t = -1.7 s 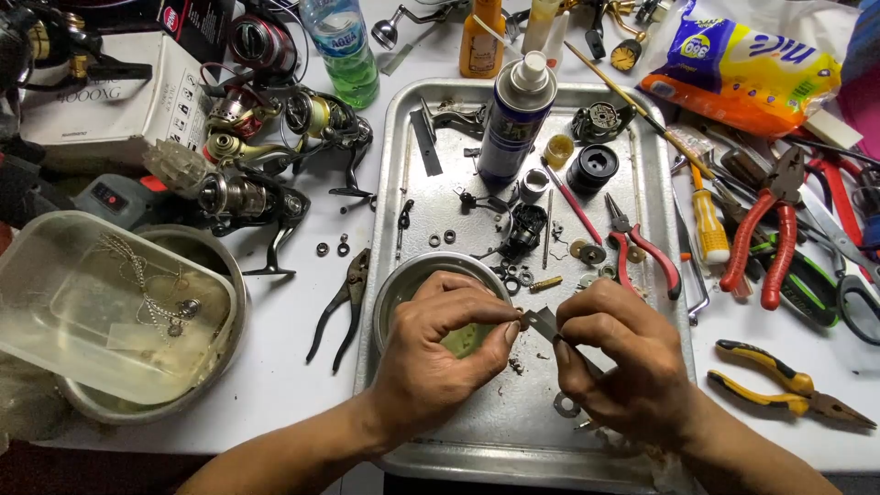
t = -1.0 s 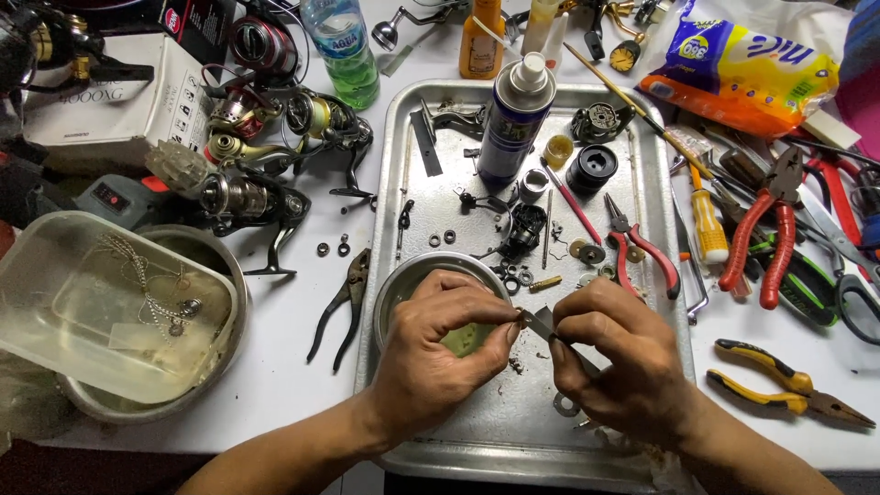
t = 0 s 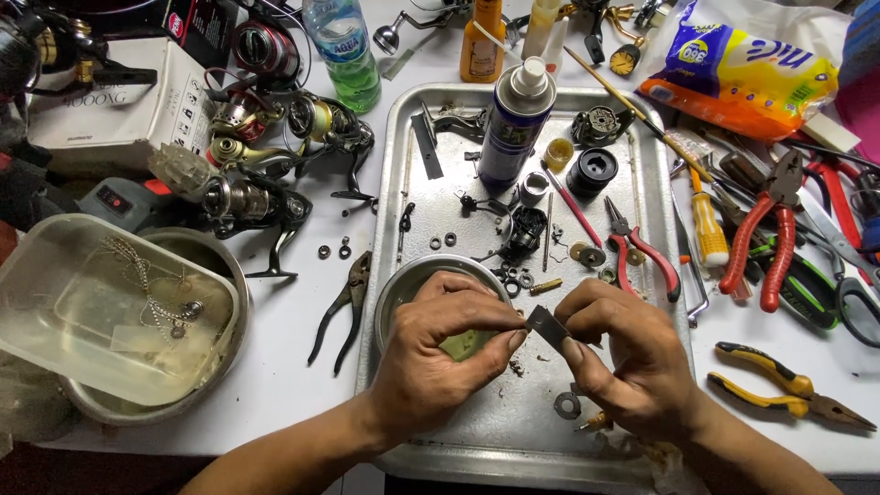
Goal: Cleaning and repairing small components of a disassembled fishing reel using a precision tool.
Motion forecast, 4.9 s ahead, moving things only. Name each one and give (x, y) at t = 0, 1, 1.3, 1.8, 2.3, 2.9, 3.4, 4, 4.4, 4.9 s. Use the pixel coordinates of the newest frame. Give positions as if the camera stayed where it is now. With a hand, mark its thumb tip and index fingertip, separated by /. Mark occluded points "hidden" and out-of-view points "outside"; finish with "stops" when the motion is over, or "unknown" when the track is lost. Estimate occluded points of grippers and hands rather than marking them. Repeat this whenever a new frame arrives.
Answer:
flat metal cutter blade: (558, 336) (552, 340) (550, 342) (545, 343) (544, 345) (543, 345) (544, 347) (544, 345) (545, 344) (550, 333)
left hand: (523, 340)/(529, 325) (516, 331)/(518, 324) (517, 333)/(517, 326) (516, 331)/(516, 325) (512, 335)/(514, 329) stops
right hand: (564, 343)/(566, 345) (555, 336)/(566, 344) (552, 336)/(561, 344) (544, 348)/(560, 352) (559, 344)/(557, 353) (561, 349)/(556, 354) (554, 347)/(558, 355) (555, 353)/(556, 355) (556, 349)/(555, 355) (544, 346)/(563, 345)

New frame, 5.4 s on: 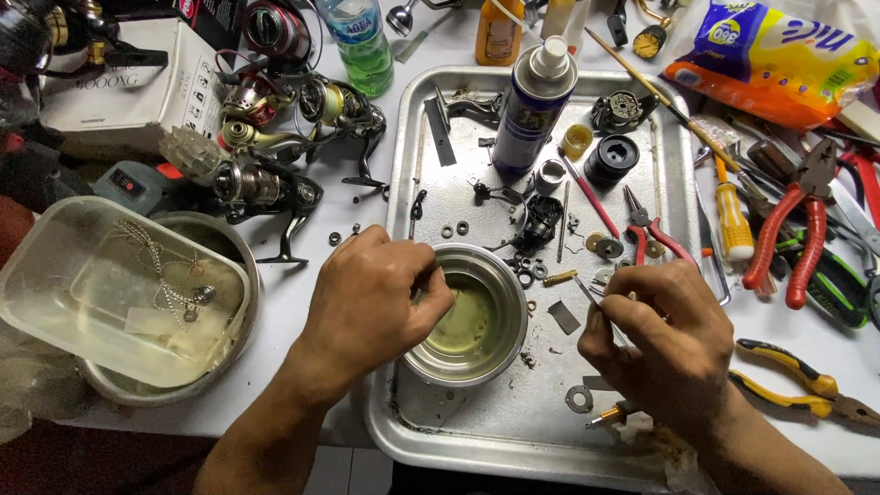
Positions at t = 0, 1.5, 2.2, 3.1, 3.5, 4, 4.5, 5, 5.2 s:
flat metal cutter blade: (595, 302) (595, 297) (594, 298) (589, 300) (585, 298) (576, 297) (555, 320) (533, 345) (541, 339)
left hand: (441, 277)/(426, 287) (449, 269)/(415, 280) (482, 331)/(463, 334) (480, 324)/(466, 324) (496, 317)/(489, 302) (489, 319)/(512, 290) (503, 293)/(488, 271) (502, 294)/(487, 259) (508, 306)/(493, 257)
right hand: (597, 302)/(606, 312) (599, 298)/(608, 306) (599, 297)/(606, 305) (592, 299)/(602, 307) (587, 297)/(597, 305) (577, 301)/(592, 304) (554, 351)/(563, 352) (535, 346)/(559, 348) (553, 335)/(556, 340)

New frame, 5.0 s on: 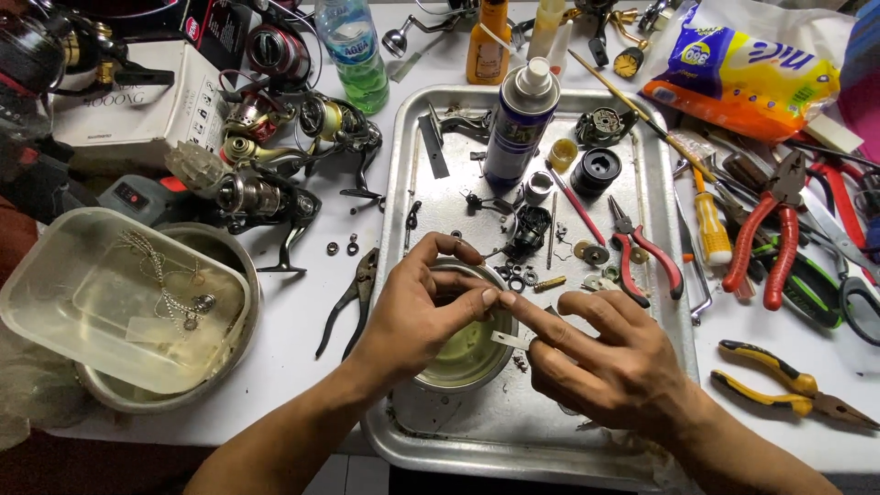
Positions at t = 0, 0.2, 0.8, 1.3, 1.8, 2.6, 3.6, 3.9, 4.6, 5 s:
flat metal cutter blade: (524, 344) (531, 338) (552, 322) (542, 318) stops
left hand: (494, 297)/(480, 264) (499, 308)/(485, 261) (508, 310)/(490, 264) (510, 314)/(492, 264) (509, 316)/(499, 256) stops
right hand: (525, 345)/(548, 347) (542, 334)/(546, 339) (554, 324)/(560, 326) (543, 328)/(550, 327) stops

